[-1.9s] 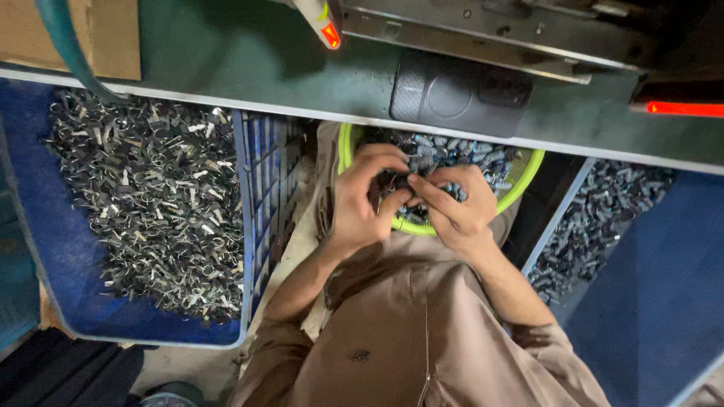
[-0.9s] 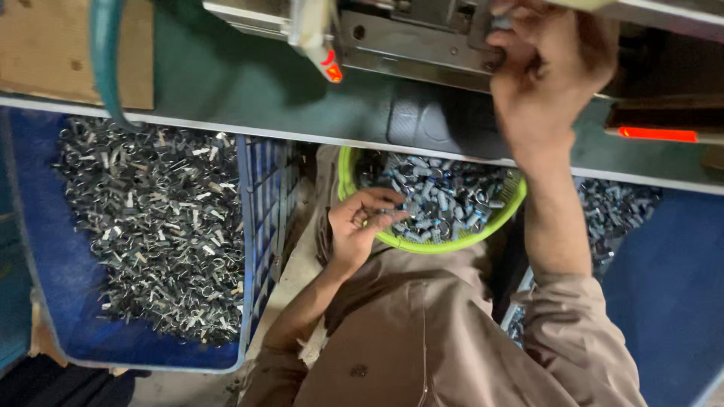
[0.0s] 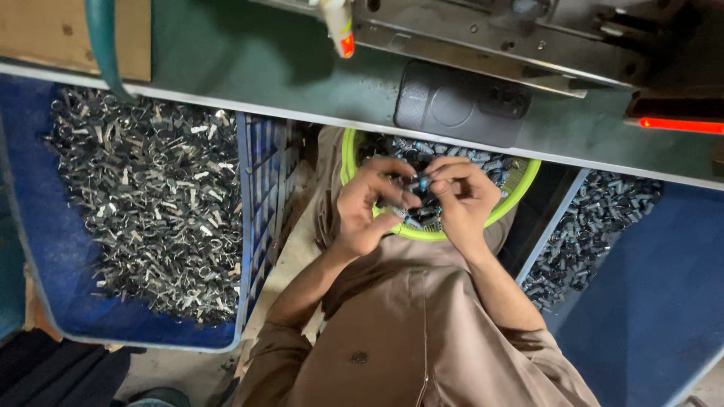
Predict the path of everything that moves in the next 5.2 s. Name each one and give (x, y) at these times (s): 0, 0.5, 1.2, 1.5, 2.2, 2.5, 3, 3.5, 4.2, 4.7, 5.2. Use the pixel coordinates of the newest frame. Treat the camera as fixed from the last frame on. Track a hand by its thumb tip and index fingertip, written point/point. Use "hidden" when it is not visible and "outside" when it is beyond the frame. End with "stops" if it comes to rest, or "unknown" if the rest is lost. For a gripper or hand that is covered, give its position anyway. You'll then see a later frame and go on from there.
grey-blue plastic cap: (422, 183) (423, 176) (523, 7) (529, 7) hidden hidden hidden hidden hidden hidden hidden
grey-blue plastic cap: hidden hidden hidden (404, 175) (447, 169) hidden hidden hidden hidden hidden hidden
grey-blue plastic cap: hidden hidden hidden hidden hidden hidden hidden (419, 186) (531, 0) (530, 4) hidden
grey-blue plastic cap: hidden hidden hidden hidden hidden hidden hidden hidden hidden (404, 192) (422, 191)
bunch of black metal clips: (396, 189) (404, 188) (378, 185) (379, 198) (407, 201) (366, 196) (365, 198) (394, 213) (364, 214) (372, 215) (383, 206)
left hand: (400, 209)/(398, 195) (393, 191)/(405, 187) (381, 200)/(382, 203) (382, 205)/(384, 208) (384, 204)/(398, 204) (385, 191)/(380, 179) (382, 191)/(368, 182) (394, 210)/(403, 197) (390, 220)/(380, 211) (392, 213)/(382, 201) (406, 200)/(404, 187)
right hand: (433, 178)/(439, 177) (418, 183)/(439, 175) (555, 28)/(536, 25) (407, 180)/(399, 160) (446, 167)/(468, 167) (553, 50)/(581, 40) (407, 190)/(413, 163) (421, 200)/(437, 183) outside (416, 186)/(414, 184) (422, 189)/(445, 182)

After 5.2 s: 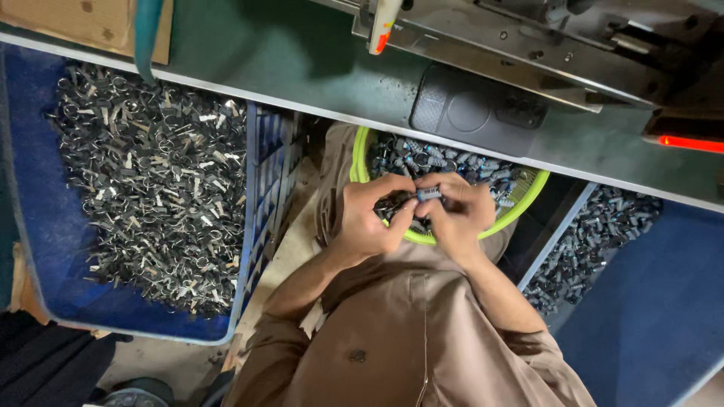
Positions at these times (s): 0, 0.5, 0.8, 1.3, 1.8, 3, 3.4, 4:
grey-blue plastic cap: (429, 194) (566, 27) (577, 14) (565, 7) (561, 15) hidden hidden hidden
bunch of black metal clips: (390, 207) (372, 216) (372, 219) (381, 215) (377, 206) hidden hidden hidden
left hand: (413, 202)/(412, 189) (391, 209)/(388, 217) (392, 213)/(390, 219) (402, 213)/(398, 217) (401, 206)/(398, 209) (388, 182)/(390, 171) (414, 173)/(430, 152) (425, 197)/(430, 189)
right hand: (428, 193)/(452, 187) (576, 46)/(586, 40) (584, 25)/(575, 23) (576, 32)/(588, 14) (422, 210)/(425, 177) (601, 24)/outside unknown

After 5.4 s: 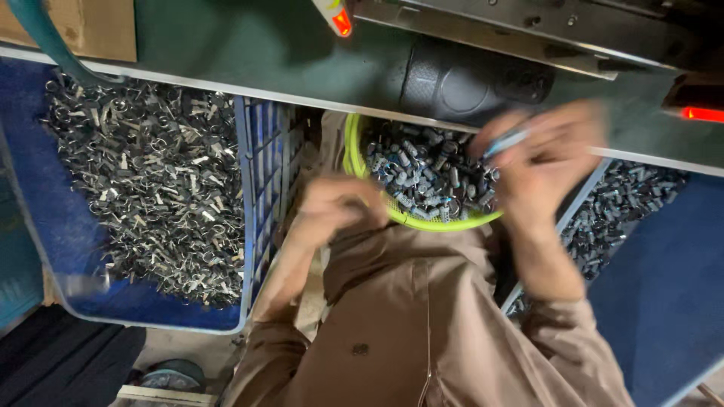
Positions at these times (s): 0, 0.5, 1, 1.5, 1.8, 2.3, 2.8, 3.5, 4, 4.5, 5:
grey-blue plastic cap: hidden hidden (434, 185) (479, 161) hidden hidden hidden hidden hidden hidden hidden
grey-blue plastic cap: hidden hidden hidden (403, 229) (388, 177) (413, 178) (442, 179) outside outside hidden hidden
grey-blue plastic cap: hidden hidden hidden hidden hidden hidden hidden hidden (432, 168) (453, 169) outside
bunch of black metal ring clips: hidden hidden (409, 192) (396, 207) (374, 183) (381, 184) (397, 186) (390, 167) (390, 168) (407, 188) (391, 175)
left hand: (363, 208)/(368, 186) (393, 135)/(397, 118) (403, 189)/(415, 176) (396, 193)/(395, 186) (390, 181)/(390, 172) (380, 188)/(378, 177) (418, 180)/(416, 173) (413, 182)/(402, 162) (409, 178)/(399, 160) (421, 195)/(411, 188) (413, 187)/(410, 178)
right hand: (505, 119)/(516, 130) (590, 20)/(578, 11) (435, 187)/(440, 177) (486, 157)/(505, 153) (584, 7)/(603, 13) (474, 156)/(463, 154) (442, 173)/(453, 174) outside (433, 172)/(436, 154) (449, 166)/(472, 157) (588, 12)/(612, 1)

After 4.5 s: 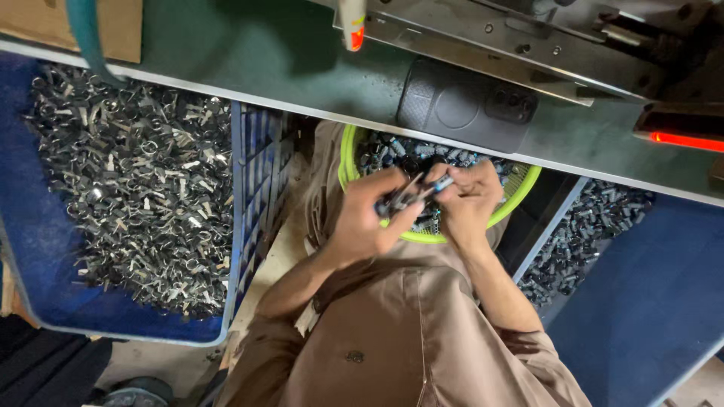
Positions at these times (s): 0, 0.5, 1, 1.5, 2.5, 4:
grey-blue plastic cap: (442, 183) (562, 20) (541, 9) hidden hidden hidden
grey-blue plastic cap: hidden hidden hidden (438, 186) (534, 11) hidden
bunch of black metal ring clips: (399, 199) (383, 187) (373, 178) (382, 198) (369, 188) (361, 195)
left hand: (413, 206)/(403, 199) (404, 199)/(401, 190) (402, 185)/(397, 172) (413, 198)/(404, 196) (360, 205)/(414, 162) (394, 207)/(390, 196)
right hand: (438, 180)/(460, 172) (569, 44)/(591, 36) (484, 153)/(482, 140) (438, 183)/(463, 179) (558, 31)/(556, 31) (560, 12)/(588, 10)

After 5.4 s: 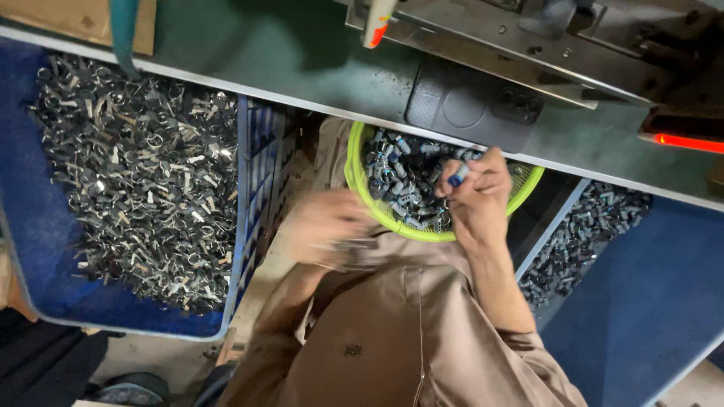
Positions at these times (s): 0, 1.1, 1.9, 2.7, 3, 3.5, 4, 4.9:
left hand: (359, 214)/(358, 203) (388, 194)/(393, 187) (368, 158)/(371, 161) (383, 146)/(372, 151) (374, 161)/(371, 157) (405, 191)/(401, 180) (394, 192)/(392, 184) (417, 144)/(424, 126)
right hand: (456, 174)/(476, 167) (402, 192)/(408, 184) (444, 75)/(447, 55) (423, 40)/(435, 10) (459, 117)/(457, 98) (412, 185)/(415, 174) (423, 168)/(442, 172) (542, 61)/(534, 54)

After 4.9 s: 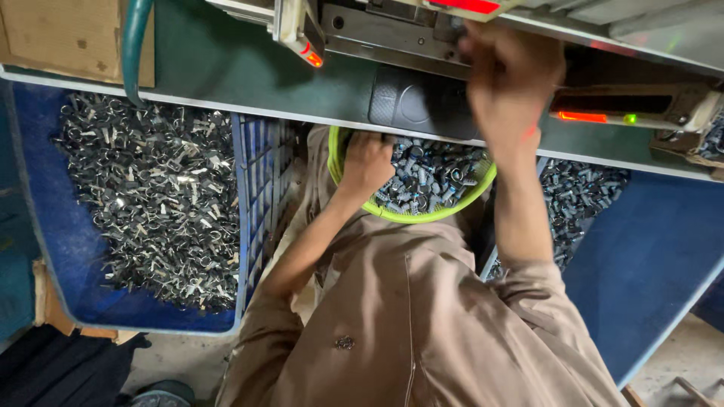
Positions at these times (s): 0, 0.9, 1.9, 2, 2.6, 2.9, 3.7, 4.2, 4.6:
grey-blue plastic cap: hidden hidden hidden hidden hidden (418, 173) (412, 171) (474, 108) (467, 11)
left hand: (394, 140)/(398, 123) (385, 188)/(394, 181) (419, 151)/(422, 135) (427, 148)/(429, 130) (419, 166)/(419, 158) (401, 174)/(401, 166) (391, 183)/(395, 175) (371, 178)/(373, 175) (355, 180)/(365, 186)
right hand: (480, 58)/(469, 53) (414, 177)/(424, 169) unknown

